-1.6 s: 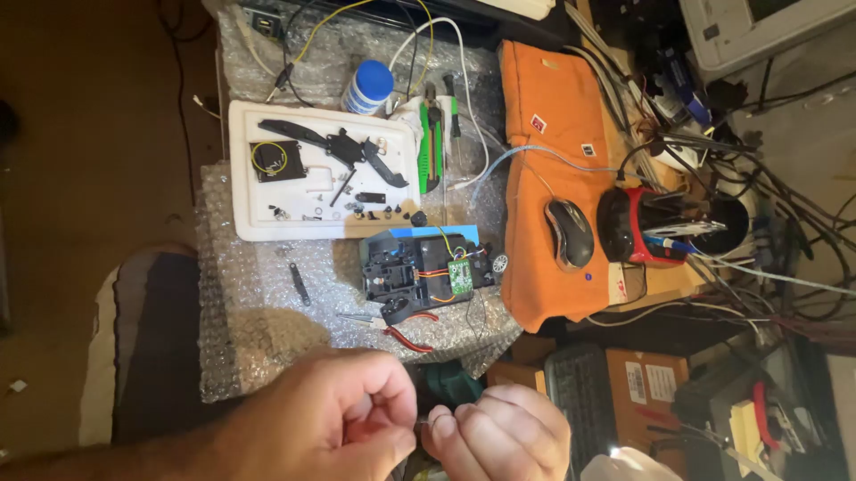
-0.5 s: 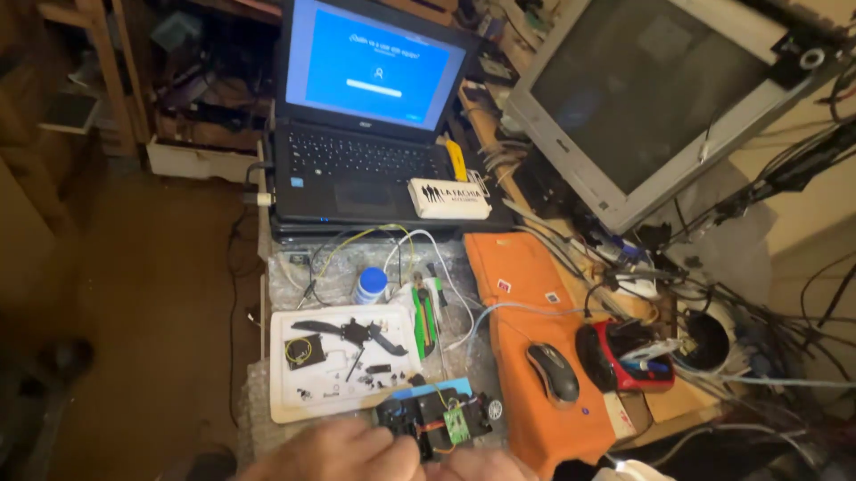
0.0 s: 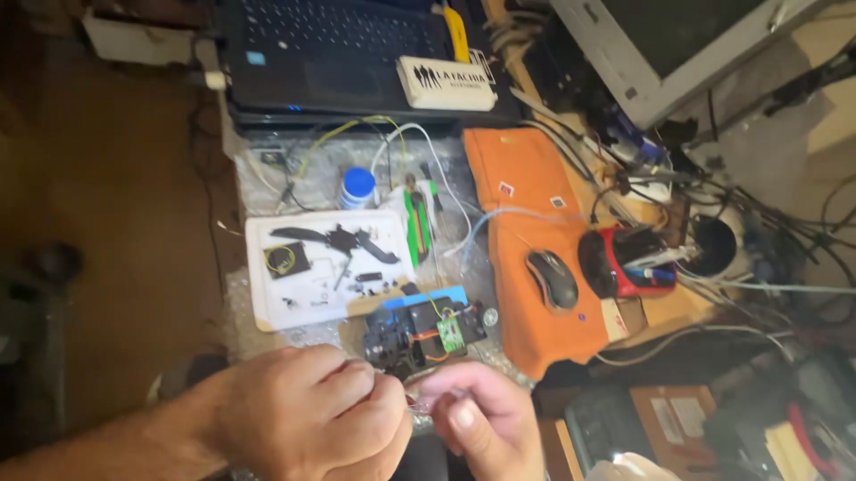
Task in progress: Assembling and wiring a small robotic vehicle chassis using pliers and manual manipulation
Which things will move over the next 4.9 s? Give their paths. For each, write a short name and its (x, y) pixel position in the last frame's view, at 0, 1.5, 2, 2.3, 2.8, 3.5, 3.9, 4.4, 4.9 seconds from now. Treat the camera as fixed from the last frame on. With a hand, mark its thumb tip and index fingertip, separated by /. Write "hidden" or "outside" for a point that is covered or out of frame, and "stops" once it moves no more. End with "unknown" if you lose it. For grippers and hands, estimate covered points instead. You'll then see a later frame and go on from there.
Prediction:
red-handled needle-nose pliers: hidden hidden hidden hidden hidden (417, 402) (436, 419) (514, 407) (464, 393)
small metal wire spring: (412, 400) (406, 407) (407, 405) (405, 408) (401, 401) (372, 377) (370, 374) (377, 380) (382, 379)
left hand: (401, 432)/(399, 408) (398, 411)/(395, 418) (394, 409)/(393, 417) (393, 415)/(387, 428) (396, 406)/(381, 424) (360, 377)/(340, 397) (362, 379)/(343, 404) (369, 387)/(352, 407) (373, 384)/(353, 409)
right hand: (460, 410)/(424, 387) (408, 410)/(412, 412) (413, 410)/(415, 418) (410, 414)/(412, 424) (406, 409)/(407, 416) (422, 416)/(431, 405) (451, 438)/(461, 437) (524, 405)/(530, 388) (482, 386)/(489, 361)

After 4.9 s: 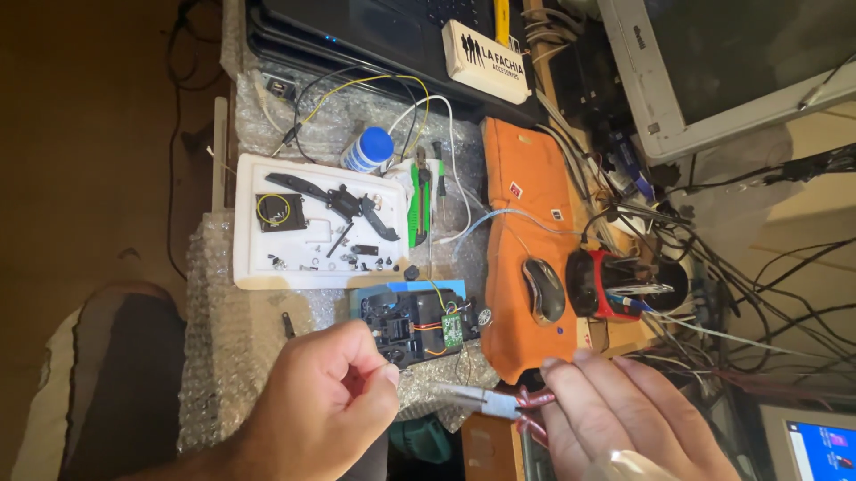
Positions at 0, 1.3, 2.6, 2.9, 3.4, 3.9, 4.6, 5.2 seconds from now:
red-handled needle-nose pliers: (506, 405) (478, 402) (438, 340) (430, 340) (428, 345) (425, 342) (423, 346) (409, 340)
small metal wire spring: (400, 370) (406, 373) (398, 319) (389, 321) (387, 327) (384, 324) (385, 325) (375, 323)
left hand: (389, 374)/(365, 398) (392, 377)/(371, 400) (368, 332)/(373, 341) (375, 332)/(361, 361) (375, 335)/(359, 363) (376, 334)/(360, 362) (378, 333)/(365, 362) (389, 343)/(363, 362)
right hand: (533, 404)/(543, 379) (529, 401)/(530, 369) (460, 342)/(454, 332) (461, 351)/(450, 334) (461, 361)/(439, 332) (460, 358)/(439, 327) (452, 350)/(453, 331) (430, 340)/(434, 334)

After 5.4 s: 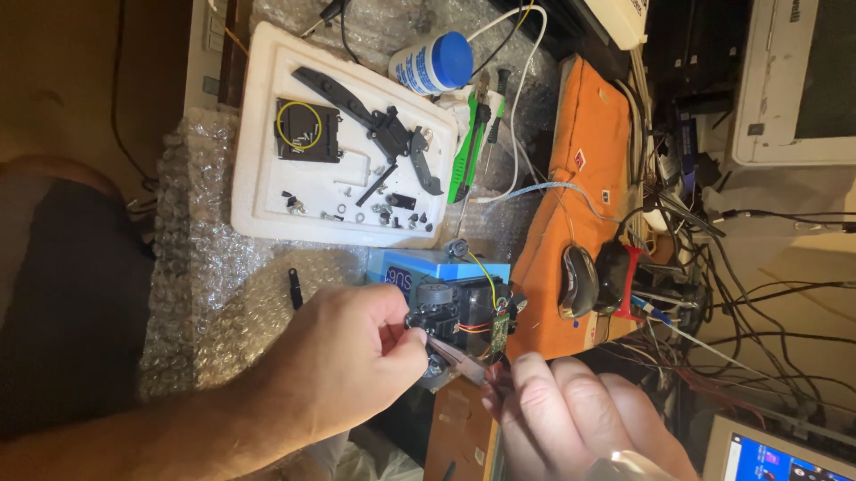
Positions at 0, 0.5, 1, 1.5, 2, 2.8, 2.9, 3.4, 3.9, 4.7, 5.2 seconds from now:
red-handled needle-nose pliers: (476, 371) (488, 366) (491, 368) (488, 373) (493, 368) (499, 373) (499, 378) (493, 385) (513, 398) (505, 418) (512, 430)
black robot car chassis with circuit board: (463, 322) (469, 320) (480, 331) (474, 333) (475, 334) (473, 333) (474, 334) (471, 324) stops
small metal wire spring: (427, 337) (424, 336) (429, 337) (425, 339) (428, 343) (426, 344) (428, 345) (426, 349) (437, 365) (436, 374) hidden
left hand: (411, 336)/(378, 357) (392, 330)/(371, 339) (403, 334)/(367, 358) (404, 333)/(370, 362) (408, 338)/(364, 363) (408, 346)/(374, 370) (411, 347)/(373, 372) (409, 348)/(374, 373) (443, 381)/(403, 379) (405, 371)/(401, 393) (411, 378)/(435, 377)
right hand: (500, 386)/(508, 370) (514, 396)/(510, 369) (506, 380)/(537, 347) (525, 404)/(533, 354) (549, 398)/(534, 366) (546, 390)/(532, 375) (546, 396)/(524, 377) (531, 405)/(540, 360) (559, 405)/(562, 380) (542, 427)/(559, 421) (544, 433)/(564, 421)

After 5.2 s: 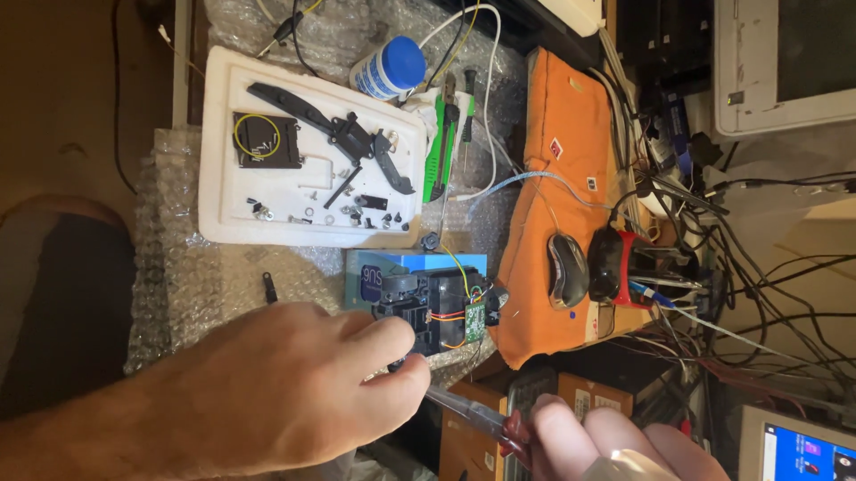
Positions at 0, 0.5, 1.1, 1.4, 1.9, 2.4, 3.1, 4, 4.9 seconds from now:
red-handled needle-nose pliers: (494, 424) (494, 421) (485, 402) (488, 403) (492, 405) (491, 395) (472, 347) (451, 344) (444, 342)
small metal wire spring: hidden hidden (406, 371) (408, 373) (410, 377) (412, 371) (414, 331) (402, 330) (399, 330)
left hand: (375, 371)/(397, 369) (384, 383)/(365, 402) (386, 377)/(369, 397) (368, 375)/(365, 395) (384, 375)/(368, 406) (395, 374)/(389, 387) (367, 316)/(366, 309) (387, 328)/(364, 363) (386, 341)/(364, 359)
right hand: (527, 425)/(545, 411) (524, 418)/(548, 407) (524, 395)/(538, 365) (536, 378)/(552, 341) (524, 402)/(535, 366) (523, 407)/(532, 395) (524, 369)/(515, 334) (502, 371)/(488, 330) (497, 353)/(478, 317)

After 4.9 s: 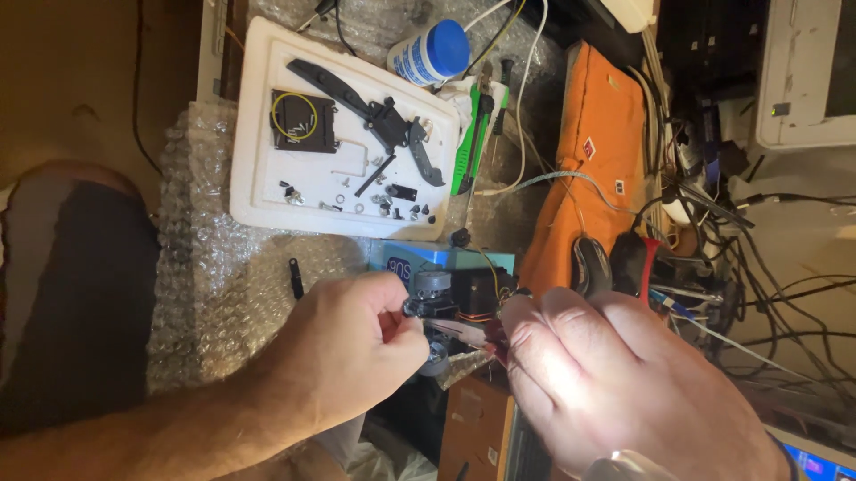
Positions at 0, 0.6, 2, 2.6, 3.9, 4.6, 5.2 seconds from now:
red-handled needle-nose pliers: (476, 337) (540, 357) (560, 356) (526, 337) (521, 336) (517, 341) (513, 341)
left hand: (404, 329)/(382, 346) (389, 313)/(374, 330) (383, 318)/(370, 330) (385, 319)/(371, 329) (384, 324)/(367, 335) (381, 331)/(365, 345) (382, 335)/(361, 350)
right hand: (534, 353)/(512, 313) (545, 357)/(516, 310) (526, 363)/(562, 357) (502, 354)/(532, 339) (500, 351)/(529, 341) (494, 353)/(522, 343) (495, 354)/(520, 348)

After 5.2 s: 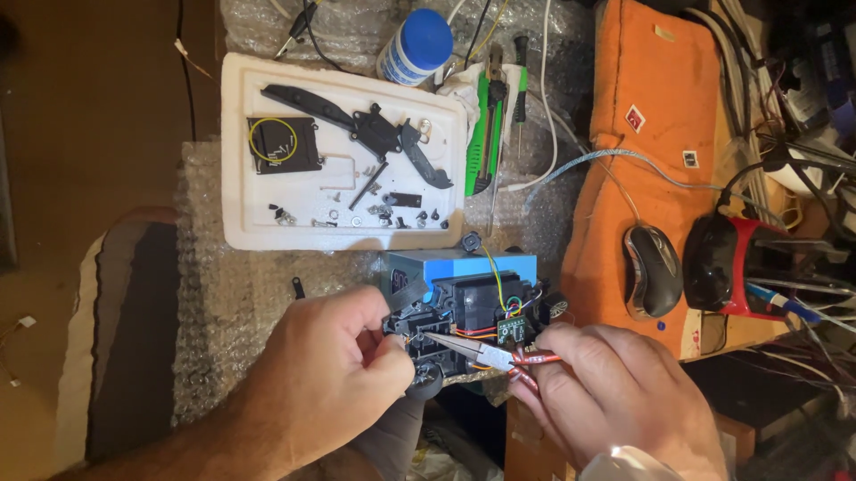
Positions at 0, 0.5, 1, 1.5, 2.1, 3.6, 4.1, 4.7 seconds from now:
red-handled needle-nose pliers: (500, 358) (499, 363) (531, 390) (481, 455) (458, 427) (371, 362) (371, 362) hidden
left hand: (386, 348)/(360, 365) (386, 332)/(352, 366) (382, 334)/(364, 360) (394, 315)/(414, 264) (413, 307)/(431, 289) (288, 352)/(308, 325) (314, 368)/(334, 345) (403, 338)/(390, 360)
right hand: (513, 370)/(543, 363) (513, 376)/(541, 373) (545, 405)/(566, 404) outside/(495, 467) (456, 444)/(462, 435) (429, 391)/(444, 399) (441, 413)/(449, 390) (453, 430)/(459, 406)

